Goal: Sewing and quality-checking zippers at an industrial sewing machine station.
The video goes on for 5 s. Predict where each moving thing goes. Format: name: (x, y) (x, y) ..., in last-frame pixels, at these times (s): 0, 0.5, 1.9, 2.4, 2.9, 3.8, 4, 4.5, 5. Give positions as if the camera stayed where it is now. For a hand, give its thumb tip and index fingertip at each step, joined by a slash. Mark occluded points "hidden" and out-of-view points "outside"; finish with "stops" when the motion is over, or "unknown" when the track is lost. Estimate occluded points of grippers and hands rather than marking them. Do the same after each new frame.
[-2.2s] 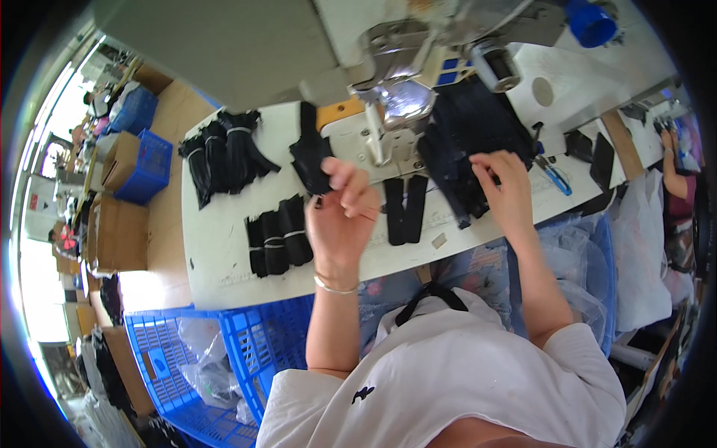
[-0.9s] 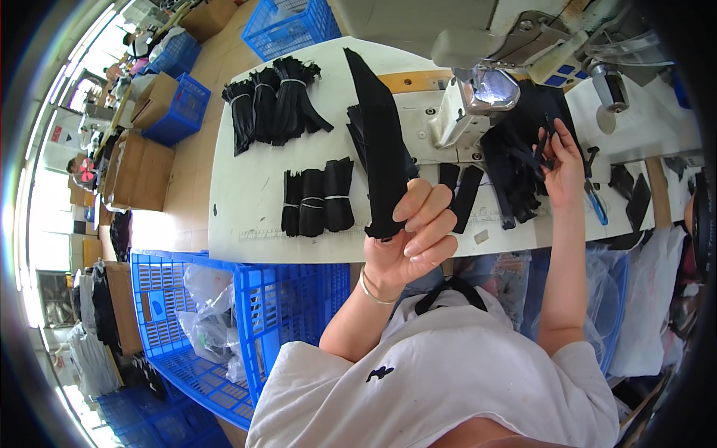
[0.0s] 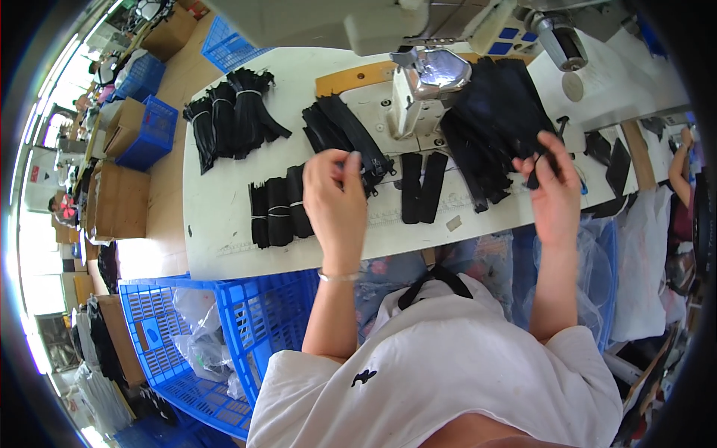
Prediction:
black zipper: (529, 143) (480, 205) (467, 196) (416, 184) (411, 174) (410, 155) (399, 126) (417, 126) (417, 124)
left hand: (365, 162)/(358, 168) (482, 217)/(475, 234) (419, 205)/(426, 208) (420, 205)/(428, 217) (435, 203)/(436, 212) (435, 177)/(431, 186) (424, 140)/(422, 156) (420, 105)/(416, 130) (420, 86)/(411, 112)
right hand: (537, 161)/(533, 137) (488, 254)/(491, 234) (480, 232)/(482, 233) (443, 217)/(444, 218) (448, 210)/(449, 214) (448, 194)/(446, 210) (451, 184)/(449, 201) (445, 178)/(445, 188) (438, 162)/(437, 175)

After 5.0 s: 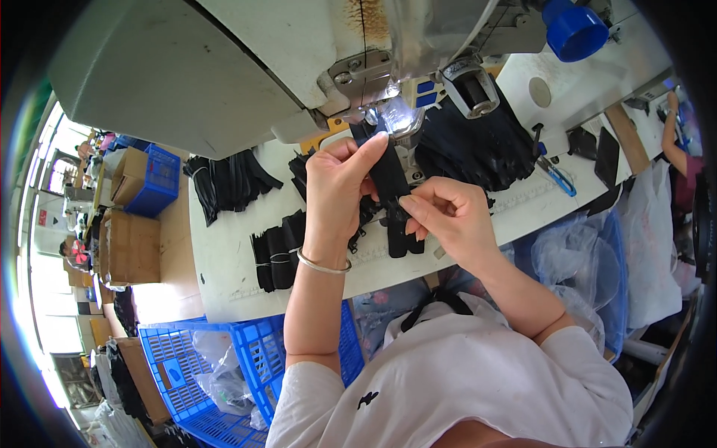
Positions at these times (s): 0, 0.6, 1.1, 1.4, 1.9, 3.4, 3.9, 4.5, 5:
black zipper: (385, 168) (383, 162) (374, 131) (366, 120) (365, 120) (350, 179) (350, 179) (350, 179) hidden
black zipper: hidden hidden hidden hidden hidden (508, 139) (455, 230) (468, 229) (394, 208)
black fabric strip: hidden hidden hidden hidden hidden (396, 224) (396, 224) (400, 208) (381, 212)
left hand: (379, 135)/(376, 160) (390, 188)/(391, 188) (370, 143)/(370, 151) (355, 122)/(354, 126) (346, 110)/(348, 118) (493, 213)/(485, 181) (458, 230)/(439, 254) (418, 233)/(403, 226) (400, 241)/(410, 241)
right hand: (405, 203)/(408, 214) (409, 202)/(414, 212) (391, 155)/(397, 168) (399, 164)/(404, 176) (491, 190)/(490, 196) (510, 129)/(509, 112) (473, 270)/(468, 263) (483, 265)/(480, 257) (428, 255)/(432, 247)

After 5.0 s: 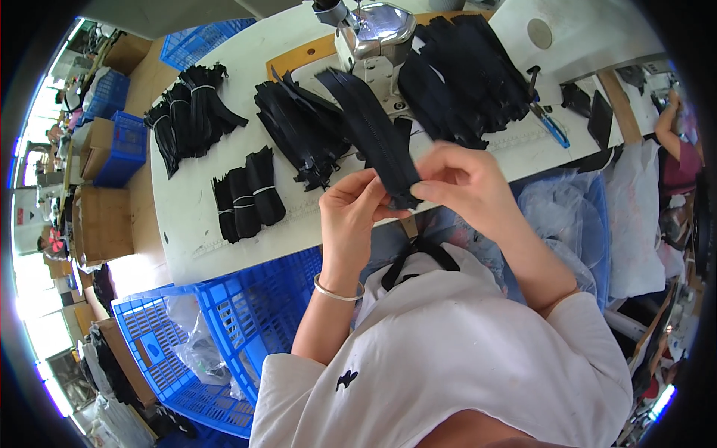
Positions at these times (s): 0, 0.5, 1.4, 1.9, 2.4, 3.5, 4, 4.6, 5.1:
black zipper: (375, 134) (375, 147) (353, 104) (367, 88) (369, 83) (339, 42) (288, 59) (324, 107) (324, 107)
black zipper: hidden hidden hidden hidden hidden hidden hidden (488, 84) (484, 136)
left hand: (381, 174)/(393, 175) (393, 164)/(398, 181) (371, 110)/(377, 122) (365, 67)/(364, 91) (362, 59)/(360, 84) (321, 17)/(325, 27) (275, 53)/(282, 62) (400, 148)/(390, 119) (465, 146)/(472, 127)
right hand: (417, 187)/(420, 180) (412, 177)/(416, 182) (410, 167)/(414, 175) (397, 130)/(402, 140) (395, 112)/(397, 122) (433, 115)/(429, 122) (462, 120)/(468, 105) (495, 100)/(495, 69) (493, 155)/(497, 134)

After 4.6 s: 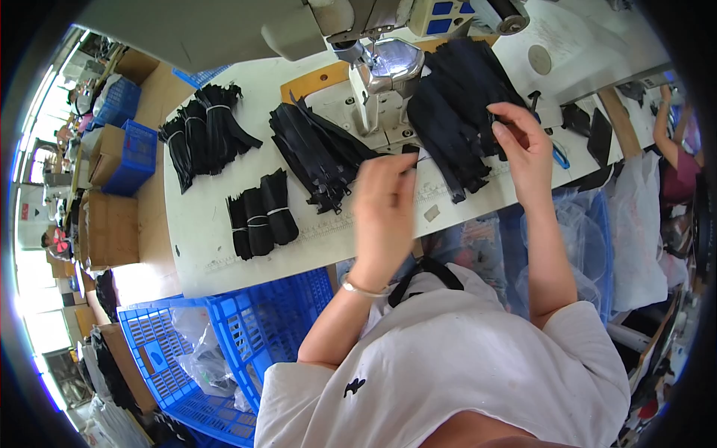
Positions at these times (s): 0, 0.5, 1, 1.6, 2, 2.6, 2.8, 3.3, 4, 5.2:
black zipper: (491, 112) (487, 162) (415, 185) (442, 186) (383, 174) (373, 166) (372, 163) (361, 122) (380, 120) (374, 100)
left hand: (408, 174)/(399, 147) (469, 172)/(475, 154) (408, 195)/(397, 199) (388, 203)/(384, 204) (386, 199)/(396, 202) (402, 193)/(404, 198) (399, 190)/(401, 200) (375, 132)/(381, 150) (374, 100)/(372, 126) (377, 121)/(381, 127)
right hand: (497, 127)/(497, 97) (495, 180)/(499, 160) (460, 239)/(452, 226) (471, 216)/(469, 208) (420, 210)/(422, 207) (419, 206)/(418, 209) (415, 208)/(417, 216) (414, 185)/(420, 191) (405, 167)/(413, 173) (398, 138)/(403, 149)

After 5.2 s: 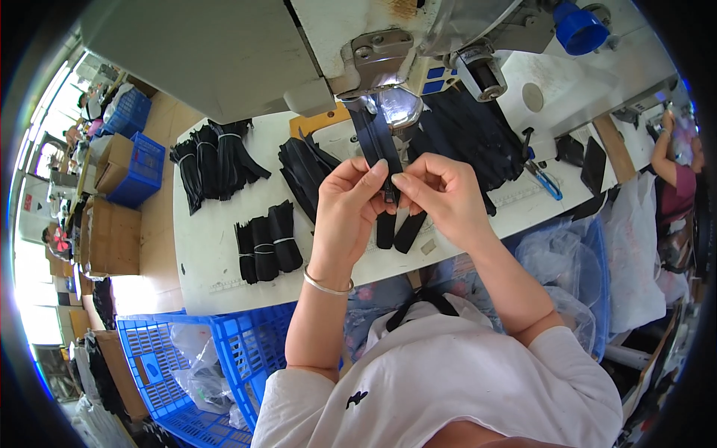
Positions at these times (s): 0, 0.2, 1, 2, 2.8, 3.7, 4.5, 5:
black zipper: (376, 143) (372, 126) (350, 107) (404, 223) (393, 223) (402, 224) stops
blue-handled thread snips: (544, 180) (544, 180) (538, 171) (481, 215) (463, 226) (469, 228) (466, 236) (461, 238)
left hand: (379, 163)/(382, 169) (369, 138)/(370, 147) (342, 101)/(342, 111) (442, 227)/(441, 221) (438, 229)/(436, 222) (444, 231)/(445, 230) (444, 230)/(443, 225) unknown
right hand: (397, 179)/(402, 189) (388, 152)/(394, 162) (534, 184)/(530, 185) (493, 231)/(471, 231) (472, 245)/(453, 244) (478, 245)/(457, 248) (475, 256)/(455, 255) (467, 256)/(449, 259)

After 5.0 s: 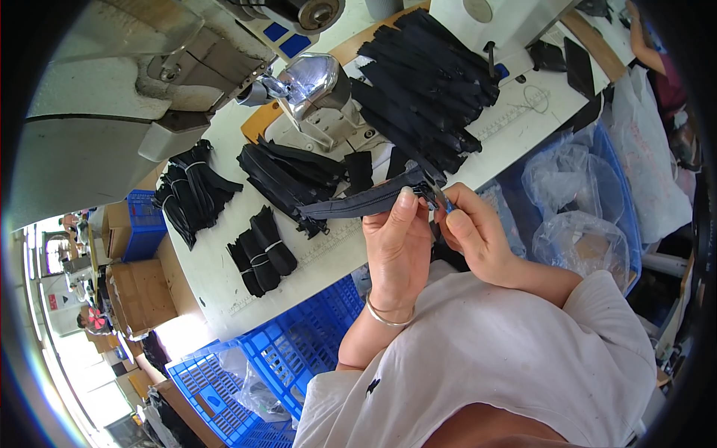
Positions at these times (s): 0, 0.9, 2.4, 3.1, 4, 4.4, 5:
black zipper: (366, 203) (360, 207) (294, 165) hidden hidden hidden hidden
blue-handled thread snips: (440, 193) (468, 184) (533, 105) stops
black zipper: hidden hidden hidden (449, 195) (443, 174) (352, 189) (331, 188)
right hand: (451, 213)/(437, 219) (445, 208)/(451, 194) (410, 131)/(418, 115) (461, 201)/(449, 189) (467, 221)/(461, 216) (386, 223)/(391, 214) (379, 212)/(384, 211)

